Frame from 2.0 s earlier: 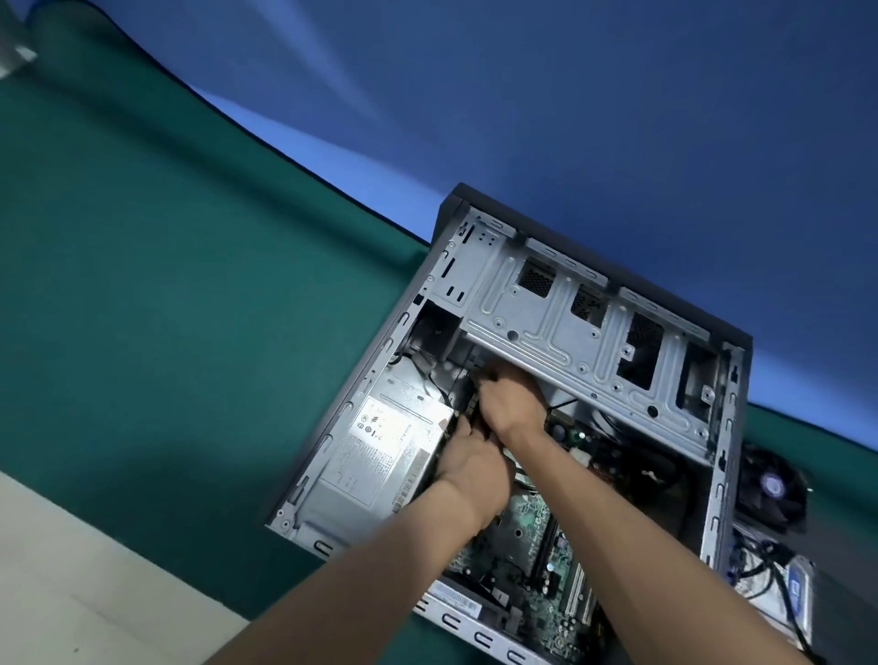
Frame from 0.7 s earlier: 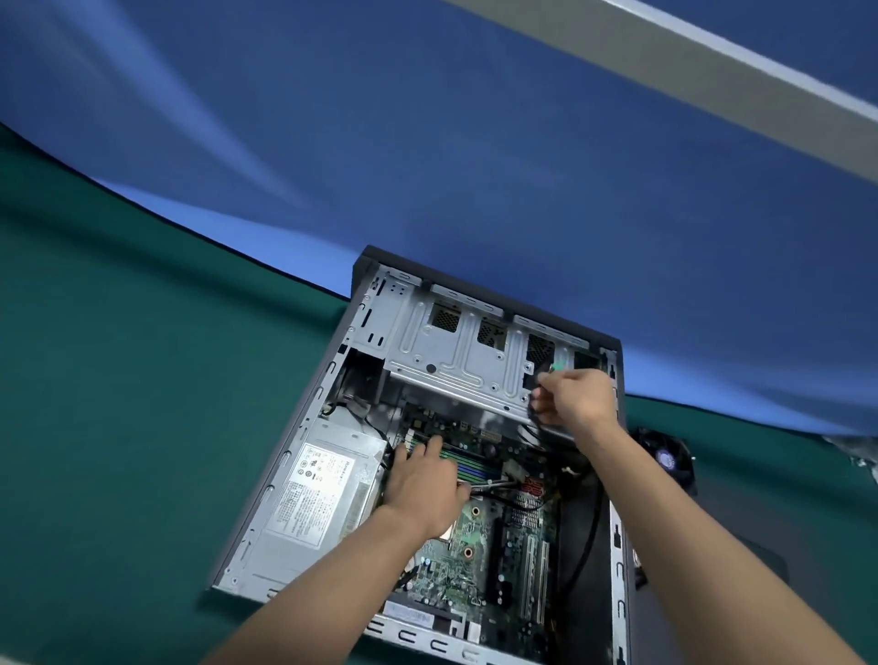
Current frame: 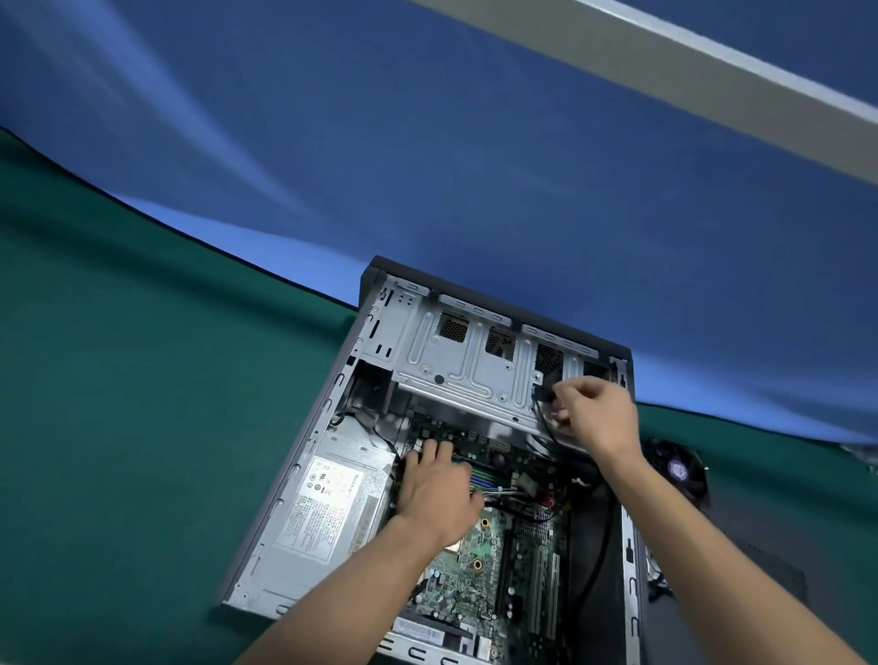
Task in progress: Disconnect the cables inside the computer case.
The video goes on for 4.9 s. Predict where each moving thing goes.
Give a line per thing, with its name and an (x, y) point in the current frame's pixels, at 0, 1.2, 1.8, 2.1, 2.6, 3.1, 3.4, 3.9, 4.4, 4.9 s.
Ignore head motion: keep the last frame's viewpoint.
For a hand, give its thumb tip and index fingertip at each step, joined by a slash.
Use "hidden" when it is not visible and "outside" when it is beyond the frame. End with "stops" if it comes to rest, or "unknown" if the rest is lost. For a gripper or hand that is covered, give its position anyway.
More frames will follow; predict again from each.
power cable bundle with large white connector: (376, 433) (492, 495) (429, 400) (354, 362) (301, 376) (325, 390) (378, 374) (367, 344) (362, 342) (361, 363)
left hand: (483, 486)/(462, 472) (487, 506)/(507, 484) (438, 408)/(445, 426) (357, 357)/(361, 403) (285, 348)/(310, 393) (260, 345)/(313, 394) (280, 345)/(318, 391) (335, 364)/(325, 375) (332, 358)/(331, 372) (322, 378)/(330, 376)
right hand: (561, 392)/(548, 394) (504, 503)/(515, 518) (523, 436)/(517, 443) (461, 387)/(460, 388) (375, 334)/(342, 283) (341, 429)/(335, 429) (360, 394)/(378, 417) (354, 327)/(355, 349) (340, 310)/(372, 316) (332, 314)/(354, 330)

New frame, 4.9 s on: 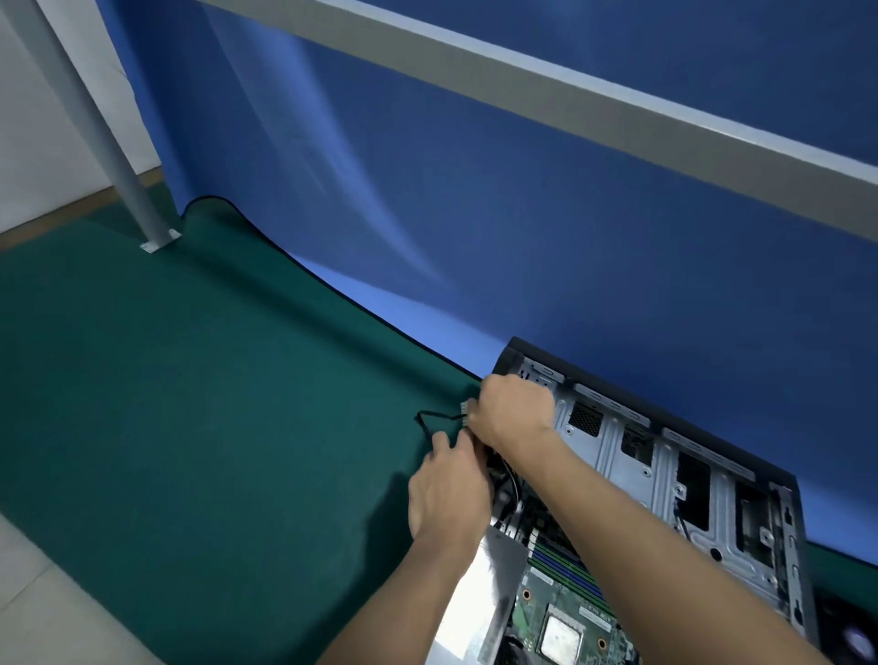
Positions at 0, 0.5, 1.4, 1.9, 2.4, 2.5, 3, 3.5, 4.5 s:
RAM stick: (572, 562) (572, 562) (572, 562) (572, 562) (572, 562) (572, 562) (572, 562) (580, 565) (646, 594)
left hand: (461, 453)/(466, 450) (480, 435)/(465, 440) (552, 548)/(565, 531) (528, 536)/(535, 523) (521, 535)/(521, 530) (522, 536)/(521, 530) (519, 544)/(520, 528) (519, 540)/(523, 525) (625, 586)/(610, 601)
right hand: (473, 390)/(492, 408) (540, 436)/(530, 456) (663, 616)/(659, 590) (641, 644)/(649, 595) outside/(658, 592) (640, 657)/(660, 589) (633, 647)/(642, 574) (635, 652)/(645, 580) (658, 612)/(674, 590)

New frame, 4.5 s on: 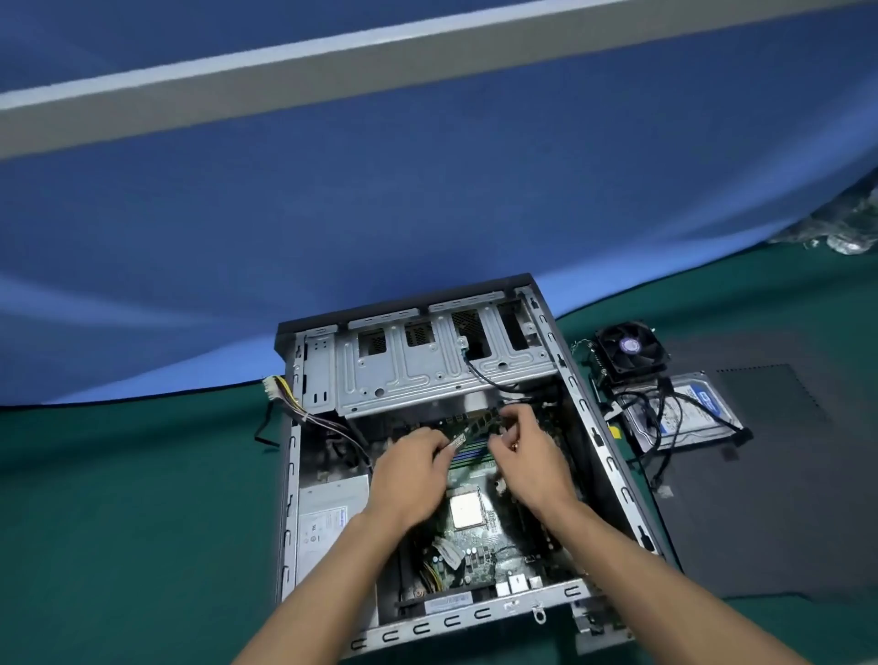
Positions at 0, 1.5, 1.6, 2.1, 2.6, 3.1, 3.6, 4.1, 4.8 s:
RAM stick: (473, 431) (666, 566) (654, 573) (679, 592) (679, 592) hidden hidden hidden hidden
black cable with yellow connector: hidden hidden hidden hidden hidden (538, 400) (545, 407) (551, 412) (551, 412)
left hand: (453, 438)/(453, 456) (563, 513)/(570, 548) (561, 512)/(571, 546) (561, 511)/(571, 547) (556, 502)/(557, 535) (534, 481)/(538, 469) (552, 428)/(548, 413) (551, 428)/(550, 432) (555, 421)/(552, 432)
right hand: (490, 435)/(495, 411) (638, 505)/(628, 499) (633, 512)/(624, 507) (642, 481)/(629, 490) (589, 409)/(591, 414) (590, 382)/(588, 428) (588, 382)/(587, 416) stops

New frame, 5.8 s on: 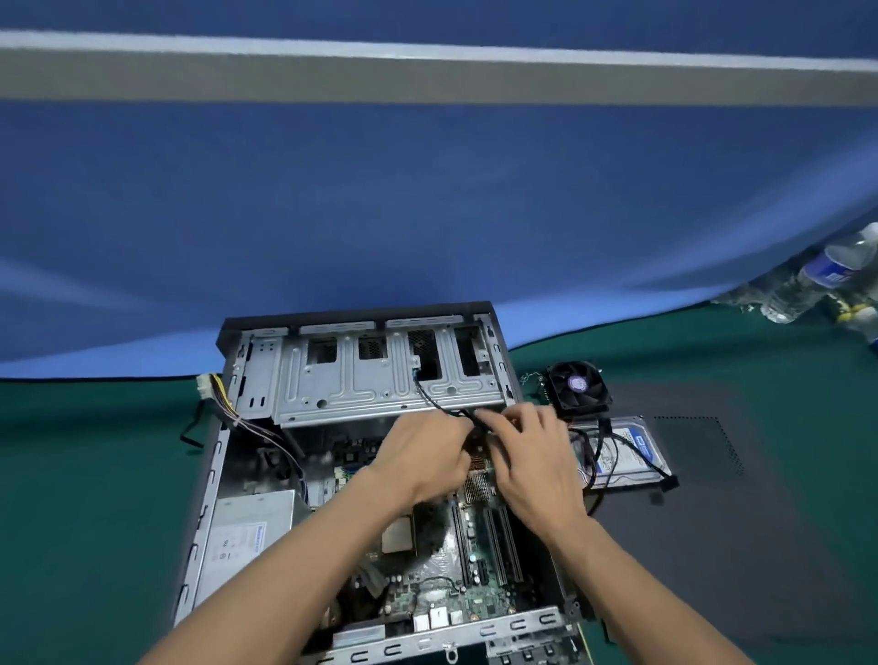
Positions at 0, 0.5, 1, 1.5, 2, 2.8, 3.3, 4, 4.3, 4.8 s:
black cable with yellow connector: (479, 422) (480, 391) (448, 364) (425, 376) (443, 390) stops
long black sleeved cable: hidden hidden hidden hidden hidden (521, 490) (524, 506) (526, 509) (521, 497) (510, 466)
left hand: (465, 442)/(466, 439) (392, 393)/(395, 388) (388, 382)/(381, 385) (390, 384)/(382, 384) (391, 386)/(384, 394) (485, 519)/(491, 521) (512, 568)/(500, 566) (521, 582)/(497, 575) (510, 539)/(507, 537) (484, 506)/(501, 496)
right hand: (488, 436)/(480, 412) (481, 394)/(477, 401) (453, 367)/(455, 391) (419, 366)/(428, 373) (490, 386)/(494, 399) (558, 440)/(545, 463) (556, 444)/(543, 470) (555, 444)/(542, 472) (555, 446)/(542, 474) (556, 442)/(541, 466)

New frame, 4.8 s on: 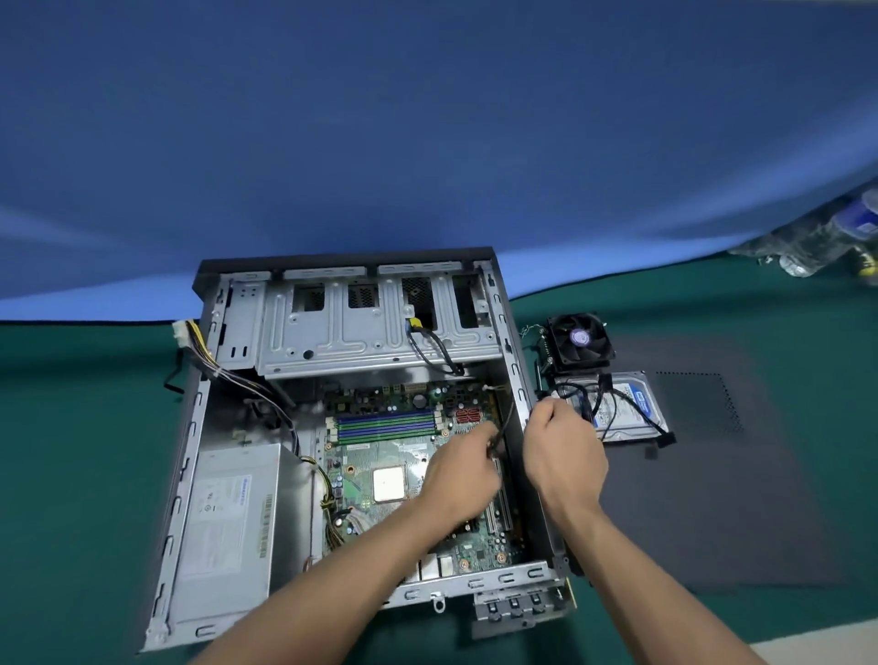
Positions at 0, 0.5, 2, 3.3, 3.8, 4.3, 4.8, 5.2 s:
long black sleeved cable: (506, 422) (501, 434) (461, 353) stops
left hand: (477, 461)/(495, 451) (479, 450)/(460, 454) (407, 357)/(372, 366) (358, 460)/(353, 466) (339, 512)/(329, 514) (336, 499)/(330, 504) (332, 500)/(328, 507) (350, 523)/(345, 534)
right hand: (555, 399)/(538, 422) (514, 404)/(506, 396) (446, 314)/(457, 331) (437, 505)/(440, 498) (440, 525)/(462, 522) (430, 528)/(451, 529) (422, 528)/(433, 536) (400, 530)/(390, 513)

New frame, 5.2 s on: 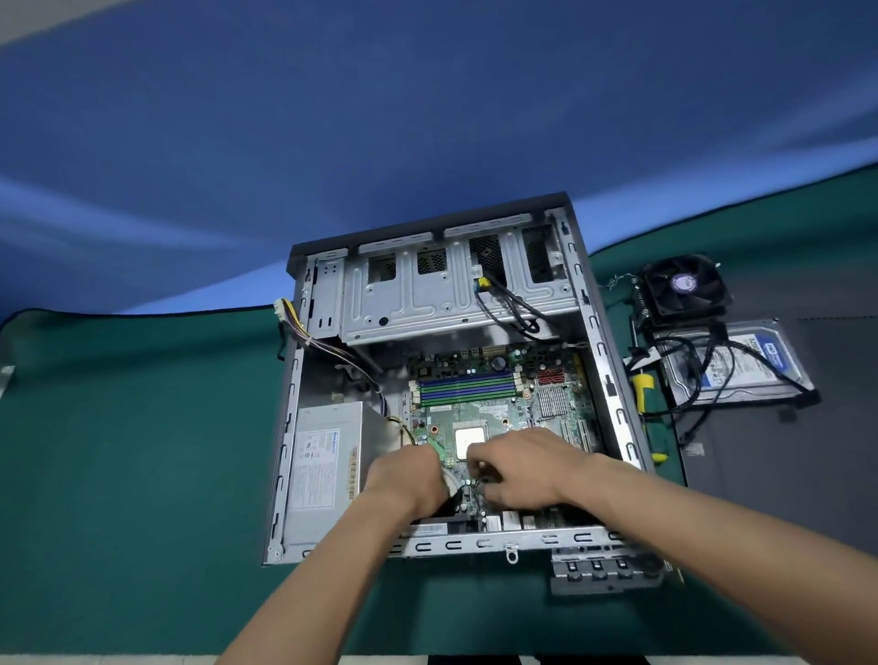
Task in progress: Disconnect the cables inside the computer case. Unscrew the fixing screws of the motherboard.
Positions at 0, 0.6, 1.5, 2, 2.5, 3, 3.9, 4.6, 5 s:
yellow and black CPU power cable: (407, 433) (408, 442) (404, 447) (423, 415) (426, 413) (434, 420) (435, 423) (429, 418) (429, 418)
left hand: (432, 476)/(428, 486) (437, 499)/(432, 503) (437, 510)/(427, 507) (475, 435)/(462, 418) (441, 443)/(436, 456) (437, 505)/(434, 509) (477, 469)/(469, 494) (492, 439)/(483, 456) (609, 364)/(582, 391)
right hand: (478, 486)/(469, 470) (490, 494)/(437, 482) (473, 476)/(468, 488) (475, 450)/(476, 454) (445, 416)/(477, 429) (460, 406)/(475, 422) (476, 428)/(483, 439) (515, 398)/(525, 421) (679, 375)/(675, 417)

